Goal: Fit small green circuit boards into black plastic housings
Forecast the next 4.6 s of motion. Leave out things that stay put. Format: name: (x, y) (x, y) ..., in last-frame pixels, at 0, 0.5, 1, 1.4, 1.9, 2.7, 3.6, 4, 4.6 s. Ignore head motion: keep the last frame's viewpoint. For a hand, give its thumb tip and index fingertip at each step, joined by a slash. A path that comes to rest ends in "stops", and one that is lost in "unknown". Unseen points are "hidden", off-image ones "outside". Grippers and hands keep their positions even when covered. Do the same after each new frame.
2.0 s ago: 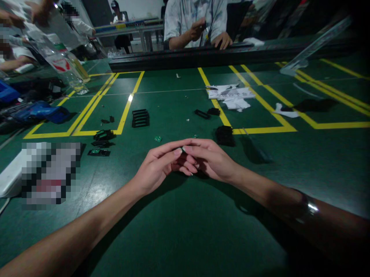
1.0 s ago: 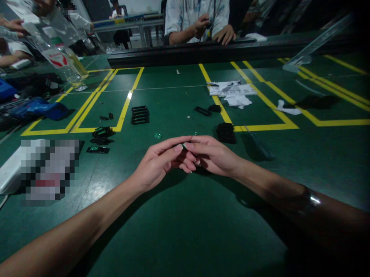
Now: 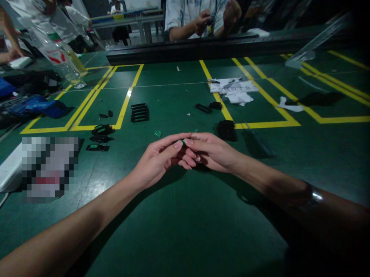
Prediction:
left hand: (183, 144)/(194, 135) (183, 145)/(194, 136) (183, 144)/(194, 135) (184, 144)/(195, 134) (184, 145)/(196, 135) (179, 141)/(195, 134) (185, 151)/(197, 138) stops
right hand: (183, 141)/(185, 149) (184, 142)/(182, 148) (186, 139)/(190, 151) (186, 140)/(192, 154) (185, 143)/(185, 150) (185, 141)/(192, 151) (186, 145)/(196, 157) (186, 145)/(193, 158) (186, 146)/(193, 154)

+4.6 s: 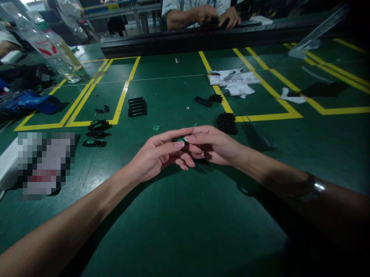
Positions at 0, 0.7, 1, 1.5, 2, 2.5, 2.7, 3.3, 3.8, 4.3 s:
black plastic housing with green circuit board: (182, 141) (182, 143) (185, 142) (184, 139) (183, 140) (183, 141) (182, 140) (180, 138) (182, 138) (180, 132)
left hand: (184, 145)/(195, 130) (179, 135)/(194, 125) (182, 139)/(196, 130) (180, 138)/(192, 130) (179, 140)/(193, 132) (181, 146)/(190, 134) (181, 144)/(187, 134) (183, 144)/(187, 130) (183, 144)/(187, 130) (181, 138)/(183, 124)
right hand: (185, 139)/(192, 147) (186, 140)/(200, 155) (185, 139)/(191, 151) (180, 145)/(174, 143) (180, 147)/(173, 144) (181, 149)/(171, 142) (181, 148)/(171, 140) (182, 149)/(167, 132) (181, 148)/(169, 134) (180, 141)/(173, 124)

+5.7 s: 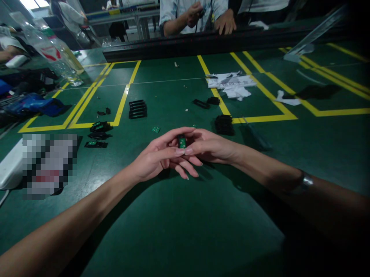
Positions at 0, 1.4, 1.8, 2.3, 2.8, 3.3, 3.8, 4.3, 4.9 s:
black plastic housing with green circuit board: (182, 142) (183, 144) (183, 143) (180, 142) (180, 145) (181, 143) (171, 141) (175, 137) (180, 137)
left hand: (185, 151)/(195, 130) (186, 153)/(196, 137) (188, 152)/(196, 136) (184, 149)/(193, 134) (188, 154)/(194, 136) (192, 153)/(192, 129) (187, 147)/(175, 139) (180, 142)/(185, 131) (181, 140)/(187, 126)
right hand: (183, 152)/(179, 146) (185, 157)/(200, 160) (185, 154)/(194, 159) (188, 146)/(187, 156) (179, 144)/(171, 152) (180, 136)/(192, 153) (177, 137)/(173, 142) (180, 128)/(178, 140) (182, 128)/(176, 137)

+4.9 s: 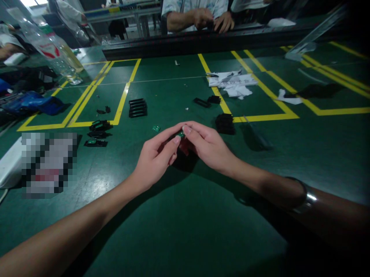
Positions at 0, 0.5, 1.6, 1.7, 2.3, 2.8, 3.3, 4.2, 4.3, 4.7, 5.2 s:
black plastic housing with green circuit board: (180, 135) (181, 135) (184, 136) (184, 136) (185, 137) (182, 132) (180, 133) (178, 142) stops
left hand: (182, 139)/(188, 124) (181, 140)/(187, 125) (181, 141)/(187, 126) (181, 142)/(187, 126) (182, 141)/(188, 126) (181, 137)/(187, 123) (180, 140)/(184, 124) (177, 137)/(179, 135) (177, 137)/(179, 136) (181, 141)/(179, 139) (180, 142)/(179, 140)
right hand: (183, 127)/(176, 135) (184, 126)/(172, 131) (188, 128)/(178, 135) (188, 128)/(178, 135) (189, 128)/(180, 135) (186, 129)/(175, 127) (182, 134)/(176, 126) (181, 138)/(168, 130) (181, 138)/(168, 130) (183, 141)/(168, 135) (182, 140)/(167, 137)

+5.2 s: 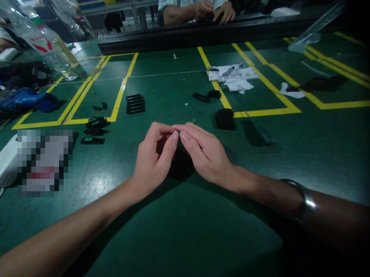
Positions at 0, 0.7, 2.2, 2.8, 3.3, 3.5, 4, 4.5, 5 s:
black plastic housing with green circuit board: (179, 138) hidden (175, 137) (182, 136) (179, 134) (177, 132) (173, 132) (177, 131) (177, 131)
left hand: (179, 138)/(178, 136) (176, 138)/(176, 138) (172, 133)/(174, 133) (187, 148)/(182, 127) (182, 145)/(180, 123) (180, 142)/(181, 124) (178, 138)/(183, 124) (176, 133)/(183, 122) (179, 136)/(185, 123)
right hand: (180, 136)/(165, 133) (177, 136)/(161, 133) (177, 128)/(163, 130) (184, 124)/(169, 127) (183, 122)/(171, 125) (180, 125)/(174, 125) (179, 126)/(175, 127) (180, 126)/(174, 126) (180, 126)/(169, 130)

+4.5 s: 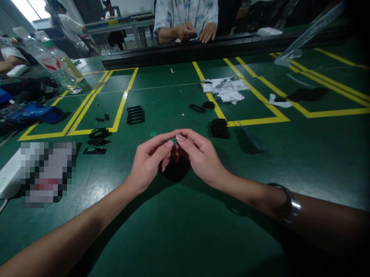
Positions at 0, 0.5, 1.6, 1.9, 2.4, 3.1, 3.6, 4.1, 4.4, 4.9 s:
left hand: (173, 144)/(179, 133) (175, 146)/(181, 134) (172, 143)/(168, 139) (174, 144)/(170, 142) (173, 141)/(170, 148) (171, 143)/(176, 139) (171, 143)/(176, 137) (171, 146)/(175, 137) (170, 145)/(175, 136) (170, 143)/(178, 135)
right hand: (176, 137)/(171, 137) (176, 137)/(166, 141) (178, 136)/(170, 135) (178, 136)/(170, 135) (177, 138)/(165, 139) (173, 140)/(170, 150) (173, 142)/(173, 153) stops

